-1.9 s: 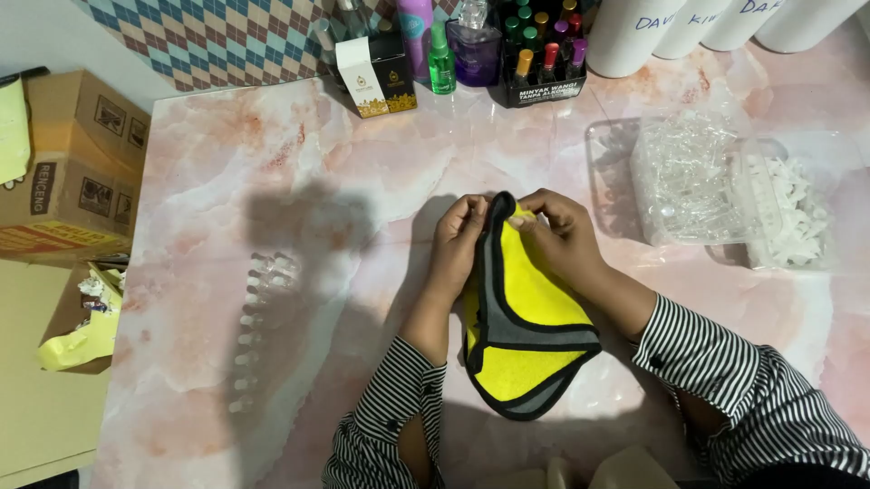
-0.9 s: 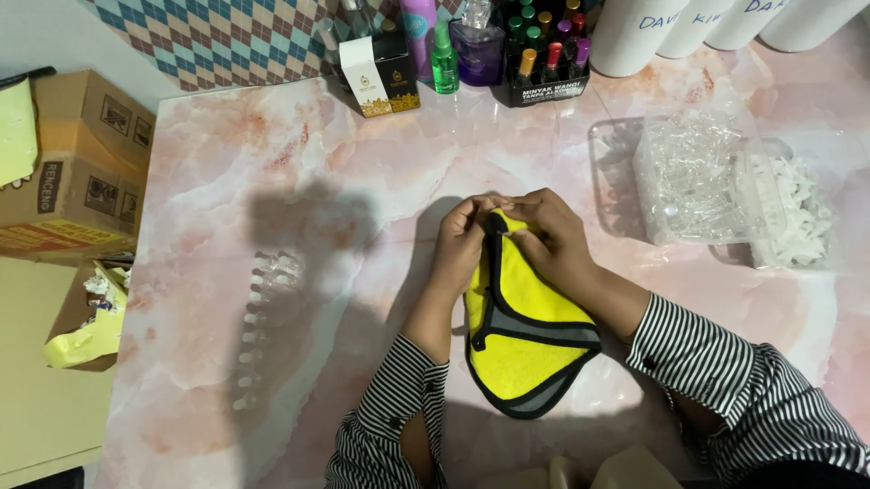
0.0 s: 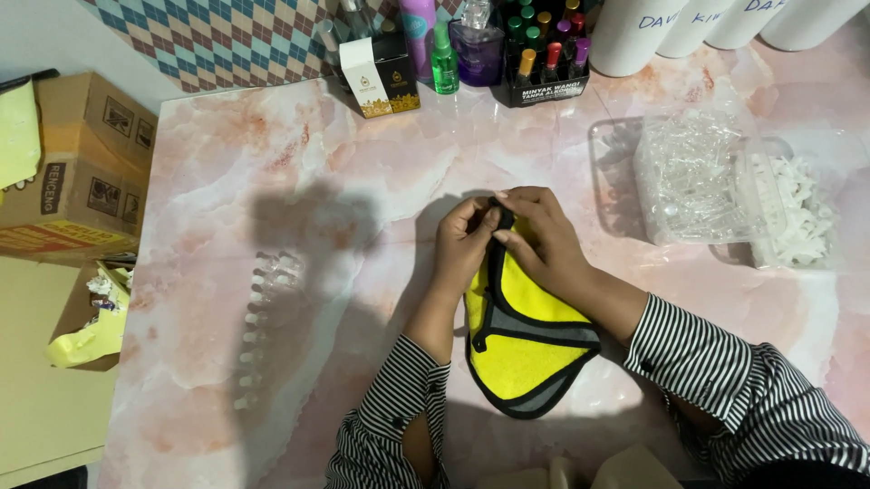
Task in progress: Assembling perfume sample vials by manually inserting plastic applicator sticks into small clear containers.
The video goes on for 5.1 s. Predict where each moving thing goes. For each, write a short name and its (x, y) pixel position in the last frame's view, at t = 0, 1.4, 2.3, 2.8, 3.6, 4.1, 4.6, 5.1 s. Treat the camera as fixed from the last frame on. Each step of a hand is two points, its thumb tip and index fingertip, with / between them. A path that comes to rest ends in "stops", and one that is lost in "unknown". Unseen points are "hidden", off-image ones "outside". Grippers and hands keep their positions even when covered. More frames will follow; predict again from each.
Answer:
left hand: (503, 202)/(506, 209) (499, 201)/(507, 198) (508, 214)/(499, 197) (499, 206)/(493, 197) (498, 207)/(498, 203) (501, 209)/(503, 205) (490, 204)/(496, 207) (502, 208)/(504, 219)
right hand: (500, 229)/(500, 195) (529, 192)/(520, 196) (512, 211)/(516, 201) (518, 205)/(513, 205) (513, 211)/(515, 200) (524, 210)/(519, 206) (521, 201)/(507, 202) (519, 207)/(526, 190)

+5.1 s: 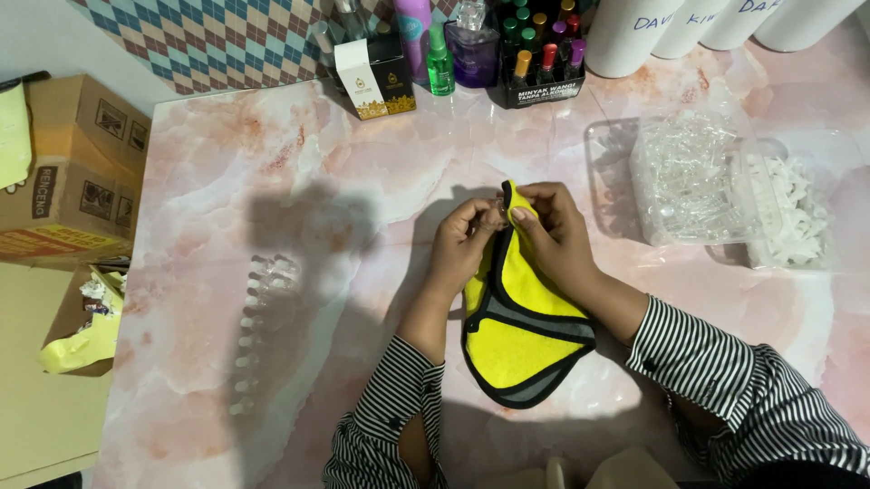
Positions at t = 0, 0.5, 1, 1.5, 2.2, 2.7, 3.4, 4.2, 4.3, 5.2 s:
yellow cloth with black trim: (523, 311) (525, 320) (529, 326) (511, 343) (547, 337) (541, 333) (536, 322) stops
small clear vial: (495, 212) (492, 205) (495, 205) (445, 248) (479, 227) (491, 230) (495, 231) (496, 230) (497, 230) (489, 231)
left hand: (498, 210)/(500, 221) (490, 208)/(494, 209) (498, 211)/(492, 201) (451, 245)/(447, 248) (472, 227)/(483, 230) (489, 235)/(502, 243) (510, 238)/(510, 237) (503, 234)/(506, 215) (508, 242)/(504, 216) (486, 232)/(486, 212)
right hand: (516, 209)/(523, 191) (492, 238)/(510, 219) (518, 234)/(512, 247) (547, 291)/(552, 277) (506, 278)/(511, 245) (513, 259)/(505, 238) (520, 244)/(508, 229) (516, 250)/(505, 237) (523, 248)/(510, 234) (512, 256)/(505, 249)

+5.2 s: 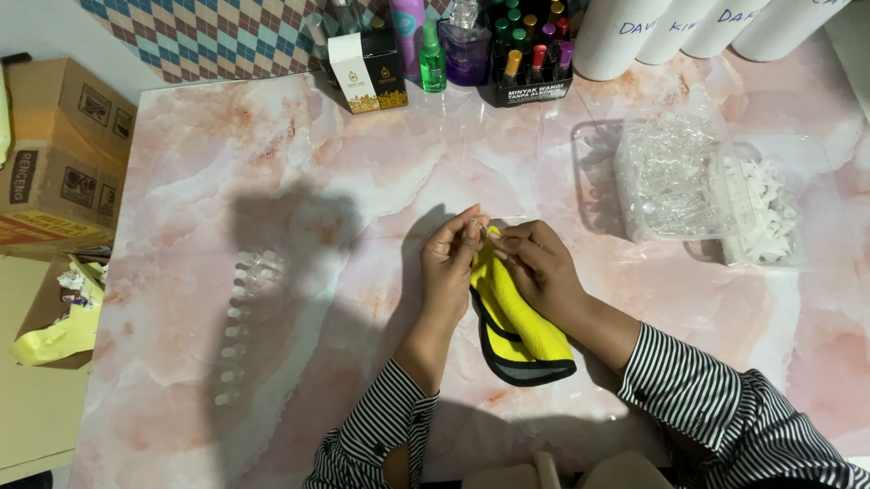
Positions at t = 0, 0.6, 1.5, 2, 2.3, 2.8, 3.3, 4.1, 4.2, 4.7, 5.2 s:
yellow cloth with black trim: (519, 315) (520, 318) (520, 315) (519, 316) (520, 311) (521, 314) (521, 313) (523, 347) (524, 347) (527, 333) (520, 321)
small clear vial: (480, 225) (478, 224) (486, 226) (480, 224) (487, 224) (494, 228) (493, 226) (453, 219) (458, 219) (479, 226) (477, 218)
left hand: (477, 226)/(477, 207) (489, 231)/(478, 212) (487, 230)/(483, 207) (487, 229)/(476, 209) (497, 232)/(489, 208) (503, 238)/(498, 208) (498, 234)/(497, 207) (460, 220)/(456, 210) (467, 222)/(459, 210) (489, 228)/(484, 215) (482, 225)/(478, 203)
right hand: (502, 251)/(495, 243) (501, 247)/(499, 242) (504, 244)/(499, 231) (505, 251)/(499, 245) (515, 232)/(514, 223) (511, 237)/(506, 228) (513, 235)/(509, 225) (471, 274)/(475, 282) (481, 268)/(472, 274) (508, 238)/(514, 230) (506, 243)/(505, 234)

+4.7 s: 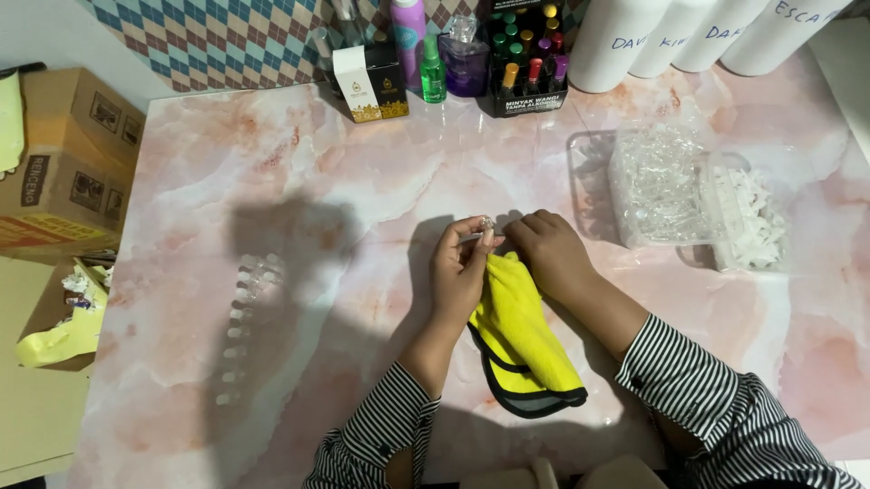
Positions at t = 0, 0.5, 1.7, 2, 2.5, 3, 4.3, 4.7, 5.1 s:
yellow cloth with black trim: (523, 337) (516, 325) (551, 358) (548, 344) stops
small clear vial: (477, 231) (475, 223) (594, 270) (729, 286) (744, 279) (628, 281) (446, 279) (319, 288) (267, 288)
white plastic applicator stick: hidden hidden hidden hidden hidden (646, 261) (454, 271) (318, 280) (265, 280)
left hand: (487, 234)/(482, 220) (480, 230)/(476, 209) (595, 277)/(596, 261) (721, 299)/(734, 282) (737, 293)/(747, 274) (620, 290)/(630, 268) (449, 285)/(442, 269) (349, 323)/(301, 308) (347, 338)/(299, 319)
right hand: (506, 244)/(511, 236) (503, 248)/(503, 238) (625, 263)/(625, 248) (739, 233)/(736, 200) (754, 221)/(760, 207) (660, 254)/(670, 248) (453, 280)/(459, 267) (326, 292)/(320, 273) (278, 301)/(268, 281)

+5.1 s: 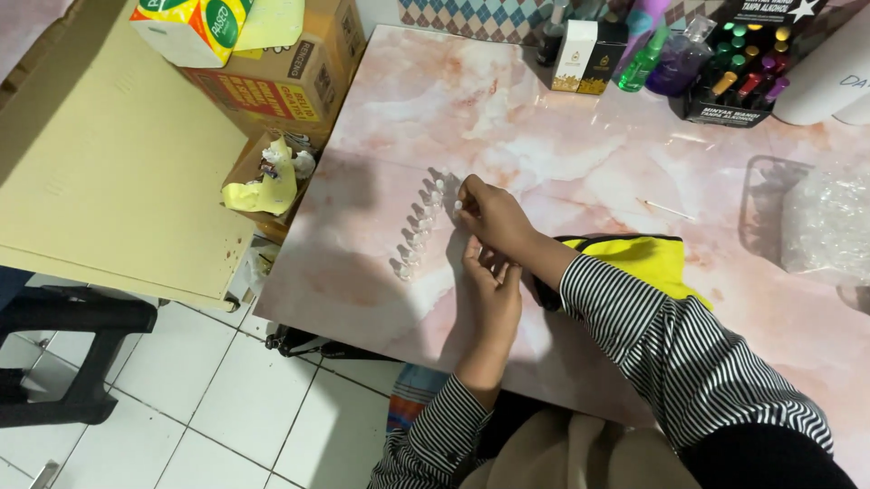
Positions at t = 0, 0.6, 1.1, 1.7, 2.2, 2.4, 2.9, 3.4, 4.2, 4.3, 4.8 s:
yellow cloth with black trim: (632, 269) (632, 269) (660, 326) (693, 358) (672, 358) (666, 364) (695, 372) (661, 381) stops
thin white cotton swab: (669, 209) (669, 209) (669, 209) (669, 209) (669, 209) (669, 209) (669, 209) (669, 209) (669, 209) (669, 209) (694, 208)
left hand: (522, 264)/(479, 237) (542, 265)/(515, 234) (683, 369)/(661, 330) (748, 347)/(734, 289) (718, 346)/(695, 321) (701, 346)/(699, 327) (806, 356)/(818, 322) (862, 313)/(862, 281) (668, 211)/(647, 188) (660, 212)/(636, 190) (683, 210)/(677, 196)
right hand: (461, 218)/(463, 198) (521, 226)/(522, 207) (663, 296)/(684, 267) (781, 345)/(795, 335) (755, 327)/(774, 285) (742, 328)/(753, 292) (836, 268)/(848, 251) (841, 239)/(851, 227) (699, 264)/(706, 230) (670, 255)/(678, 221) (691, 220)/(698, 199)

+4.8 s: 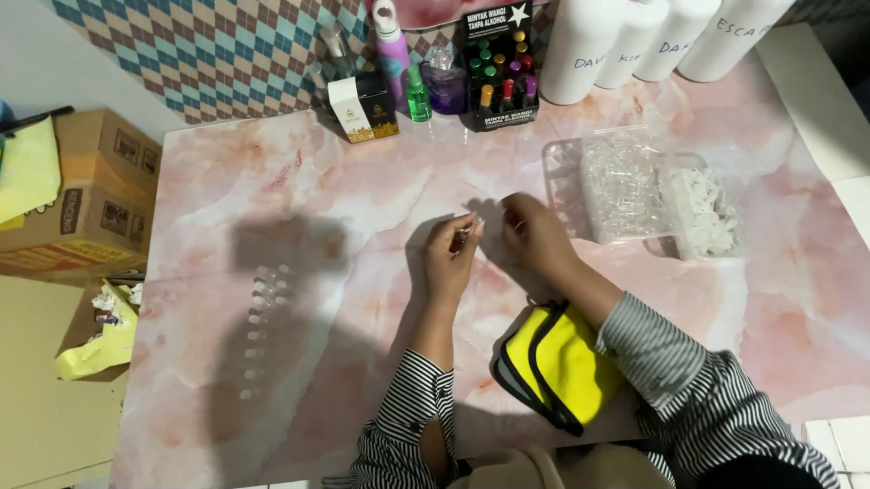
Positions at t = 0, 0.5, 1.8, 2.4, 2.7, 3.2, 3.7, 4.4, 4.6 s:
small clear vial: (470, 228) (488, 233) (493, 233) (490, 236) (494, 233) stops
thin white cotton swab: (505, 216) (521, 208) (513, 218) (510, 224) stops
left hand: (484, 227)/(475, 214) (487, 230)/(489, 227) (487, 230)/(490, 222) (503, 247)/(491, 228) (500, 238)/(494, 227) (494, 231)/(498, 229) (499, 241)/(487, 226) (495, 235)/(494, 228) (491, 233)/(497, 233)
right hand: (504, 226)/(504, 204) (527, 207)/(546, 191) (530, 209)/(541, 205) (524, 213)/(535, 208) (526, 210)/(533, 206) (520, 212)/(530, 209) stops

